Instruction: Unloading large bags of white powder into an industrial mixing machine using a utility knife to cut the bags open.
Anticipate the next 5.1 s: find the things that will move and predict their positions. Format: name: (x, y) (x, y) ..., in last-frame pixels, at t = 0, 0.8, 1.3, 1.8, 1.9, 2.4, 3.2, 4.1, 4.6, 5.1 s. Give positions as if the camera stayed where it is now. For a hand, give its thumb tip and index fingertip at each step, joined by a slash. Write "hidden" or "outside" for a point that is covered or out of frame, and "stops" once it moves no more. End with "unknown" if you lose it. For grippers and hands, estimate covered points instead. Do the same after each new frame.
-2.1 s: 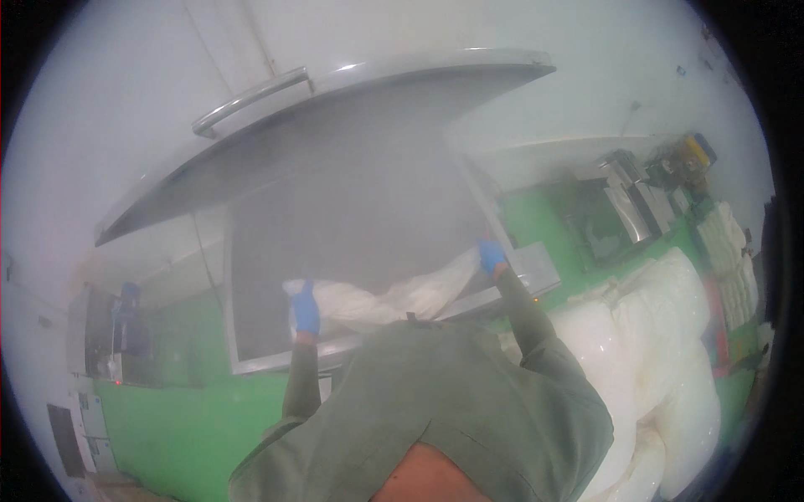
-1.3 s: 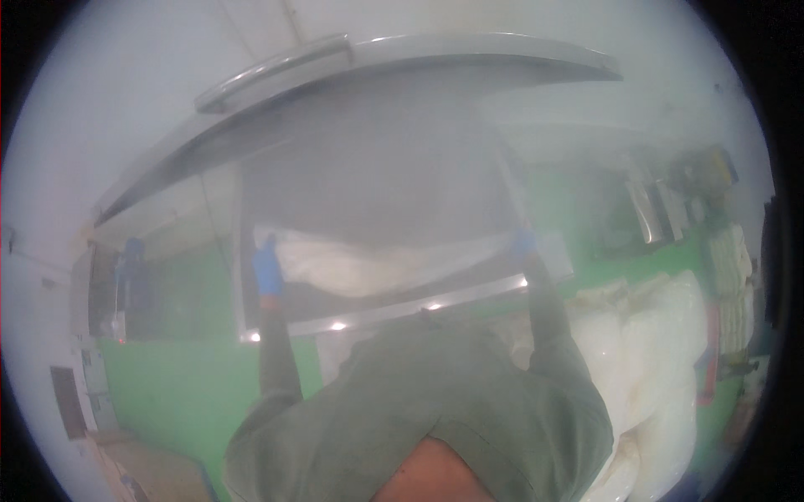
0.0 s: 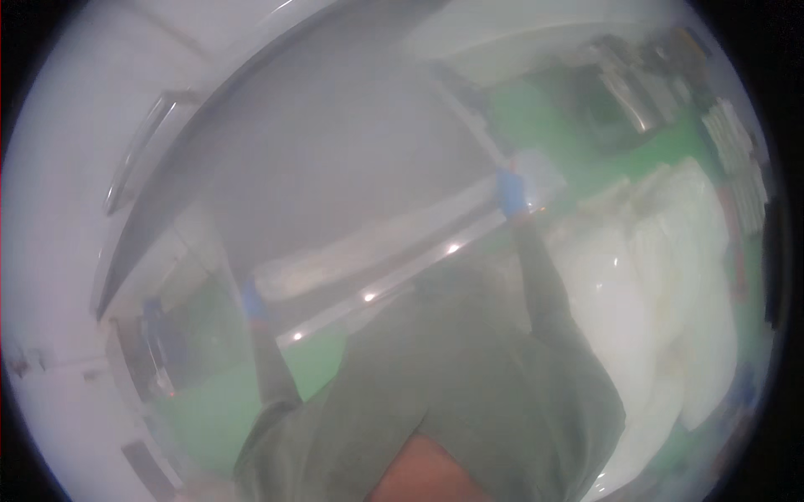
clear plastic powder bag: (377, 247) (409, 254) (364, 247) (357, 287) (354, 292) (403, 260) (328, 218) (386, 237) (376, 249) (370, 264)
red utility knife: hidden hidden hidden (372, 224) (363, 235) (391, 203) (407, 134) hidden hidden (341, 225)
left hand: (263, 280)/(260, 273) (307, 277)/(305, 276) (244, 312)/(240, 305) (357, 275)/(343, 263) (368, 271)/(357, 263) (405, 312)/(399, 308) (282, 255)/(278, 249) (264, 281)/(267, 276) (269, 257)/(260, 249) (321, 229)/(326, 220)
right hand: (500, 177)/(498, 171) (504, 165)/(504, 163) (488, 142)/(483, 136) (363, 229)/(363, 242) (357, 238)/(357, 249) (393, 202)/(403, 208) (406, 133)/(413, 143) (490, 139)/(488, 127) (430, 171)/(431, 170) (341, 246)/(341, 236)

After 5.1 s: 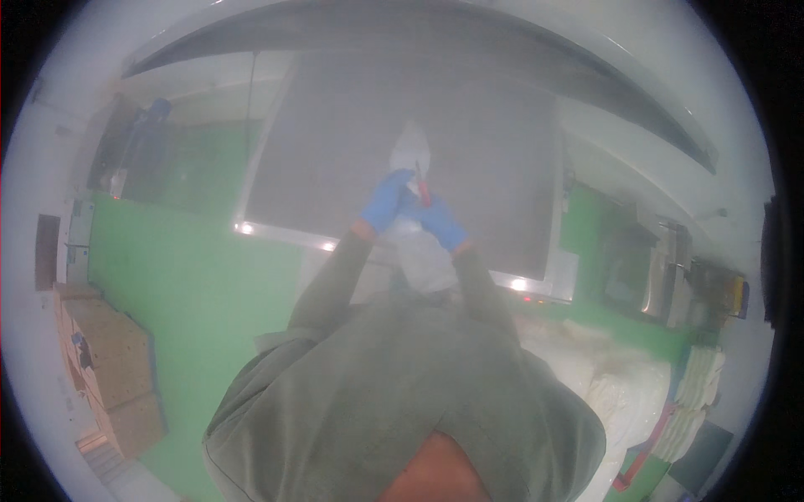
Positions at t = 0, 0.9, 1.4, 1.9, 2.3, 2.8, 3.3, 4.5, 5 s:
clear plastic powder bag: (417, 238) (472, 173) (461, 204) (449, 191) (460, 228) (424, 181) (405, 202) (397, 244) (403, 238)
red utility knife: (422, 188) (524, 158) (553, 203) (504, 180) (534, 237) hidden hidden (538, 257) (564, 247)
left hand: (405, 176)/(412, 173) (400, 199)/(399, 195) (366, 148)/(366, 144) (371, 152)/(378, 164) (338, 174)/(349, 171) (298, 146)/(304, 142) (262, 142)/(264, 137) (258, 211)/(256, 210) (244, 176)/(247, 182)
right hand: (409, 204)/(411, 195) (506, 174)/(508, 160) (541, 201)/(535, 195) (487, 194)/(489, 178) (516, 235)/(510, 232) (557, 247)/(552, 247) (545, 254)/(546, 252) (537, 277)/(539, 264) (556, 251)/(553, 251)

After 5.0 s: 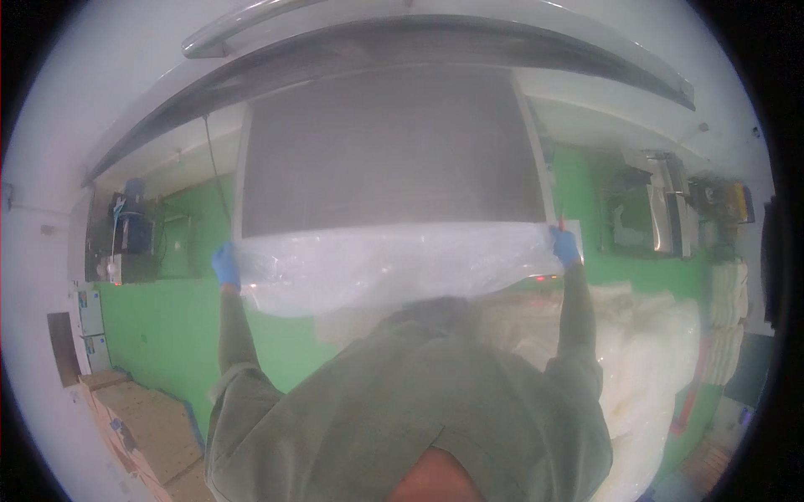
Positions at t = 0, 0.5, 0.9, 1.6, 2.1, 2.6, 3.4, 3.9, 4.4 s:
clear plastic powder bag: (396, 264) (388, 208) (386, 201) (395, 246) (386, 236) (382, 222) (405, 202) (394, 165) (403, 261)
red utility knife: (560, 223) (600, 187) (587, 216) (561, 264) (536, 236) (491, 217) (550, 191) (576, 170) (574, 263)
left hand: (228, 242)/(233, 247) (220, 204)/(225, 206) (218, 183)/(222, 186) (257, 289)/(257, 288) (250, 177)/(253, 179) (312, 155)/(312, 147) (285, 167)/(282, 158) (227, 148)/(229, 146) (258, 303)/(261, 302)
right hand: (553, 230)/(551, 230) (584, 184)/(584, 178) (566, 168)/(567, 173) (549, 268)/(551, 264) (523, 248)/(523, 246) (490, 225)/(493, 234) (545, 192)/(543, 199) (572, 166)/(572, 174) (564, 269)/(567, 264)

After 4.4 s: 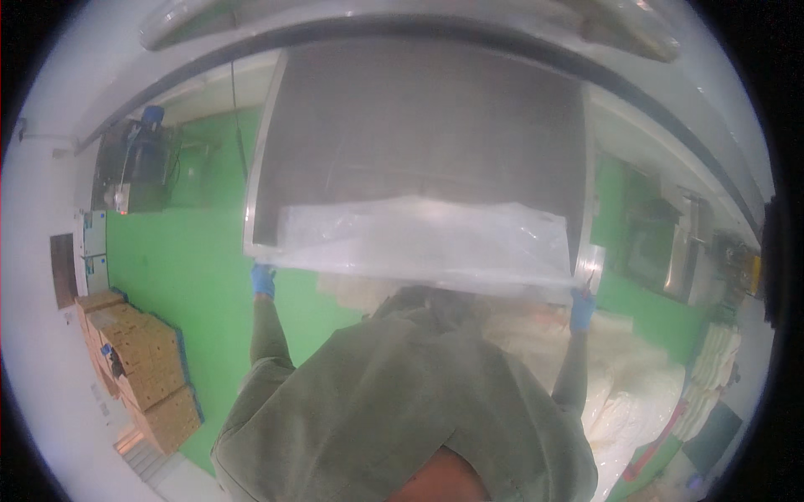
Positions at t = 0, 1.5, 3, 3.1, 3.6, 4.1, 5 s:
clear plastic powder bag: (421, 245) (300, 197) (316, 184) stops
clear plastic powder bag: (559, 376) (559, 376) (547, 434) (545, 421) (540, 422) (523, 370) (505, 290)
red utility knife: (588, 286) hidden hidden hidden hidden (459, 227) (456, 228)
left hand: (263, 257)/(267, 256) (370, 204)/(369, 200) (608, 341)/(593, 345) (601, 323)/(594, 321) (582, 338)/(586, 335) (465, 246)/(466, 247) (457, 215)/(471, 213)
right hand: (577, 289)/(581, 284) (467, 226)/(470, 217) (488, 475)/(489, 475) (483, 470)/(480, 468) (488, 480)/(481, 480) (525, 448)/(526, 448) (559, 271)/(579, 263)

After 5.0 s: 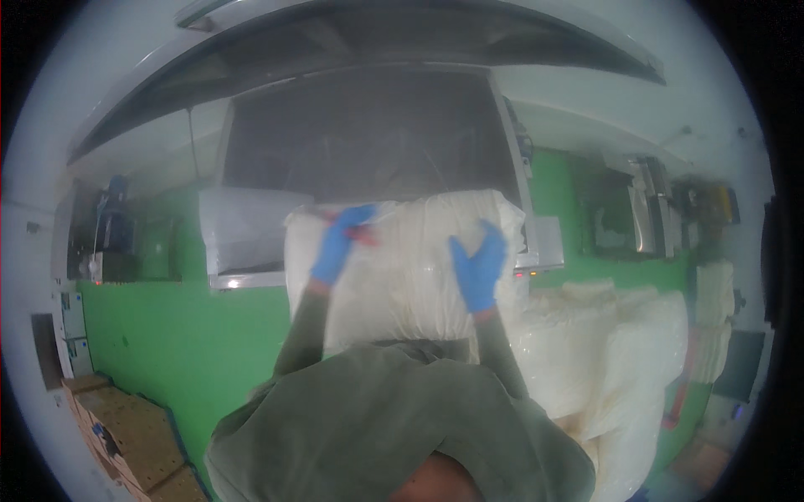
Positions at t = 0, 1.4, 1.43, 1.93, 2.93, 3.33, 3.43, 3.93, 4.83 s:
clear plastic powder bag: (402, 270) (403, 273) (405, 270) (412, 266) (413, 281) (408, 282) (411, 284) (406, 286) (394, 209)
red utility knife: (352, 230) (570, 232) (566, 240) (537, 271) (536, 277) (549, 291) (551, 292) (544, 255) (555, 209)
left hand: (348, 216)/(364, 214) (371, 213)/(358, 210) (368, 211)/(355, 209) (363, 210)/(354, 203) (352, 263)/(346, 261) (294, 287)/(282, 278) (287, 310)/(285, 308) (287, 321)/(284, 324) (267, 190)/(280, 187)
right hand: (460, 240)/(481, 228) (566, 239)/(563, 226) (562, 249)/(561, 234) (527, 283)/(525, 284) (531, 288)/(540, 290) (538, 293)/(538, 289) (540, 295)/(546, 288) (529, 264)/(529, 273) (539, 212)/(536, 215)

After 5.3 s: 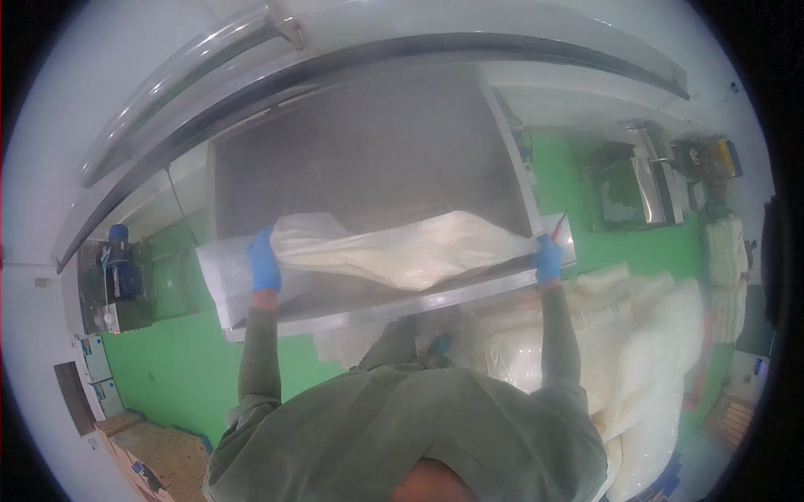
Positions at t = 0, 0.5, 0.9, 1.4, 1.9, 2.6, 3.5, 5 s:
clear plastic powder bag: (402, 251) (403, 246) (404, 249) (411, 259) (406, 266) (405, 342) (409, 345) (388, 334)
red utility knife: (557, 230) (606, 223) (596, 216) (601, 216) (599, 193) (556, 323) (543, 305) (428, 320)
left hand: (267, 231)/(277, 228) (234, 222)/(242, 220) (240, 236)/(237, 225) (248, 239)/(246, 228) (240, 256)/(242, 242) (270, 390)/(270, 379) (281, 376)/(282, 375) (371, 346)/(353, 319)
right hand: (541, 237)/(541, 241) (585, 228)/(587, 230) (587, 218)/(581, 222) (589, 219)/(585, 217) (587, 225)/(582, 235) (557, 323)/(561, 312) (545, 319)/(543, 304) (423, 330)/(427, 329)

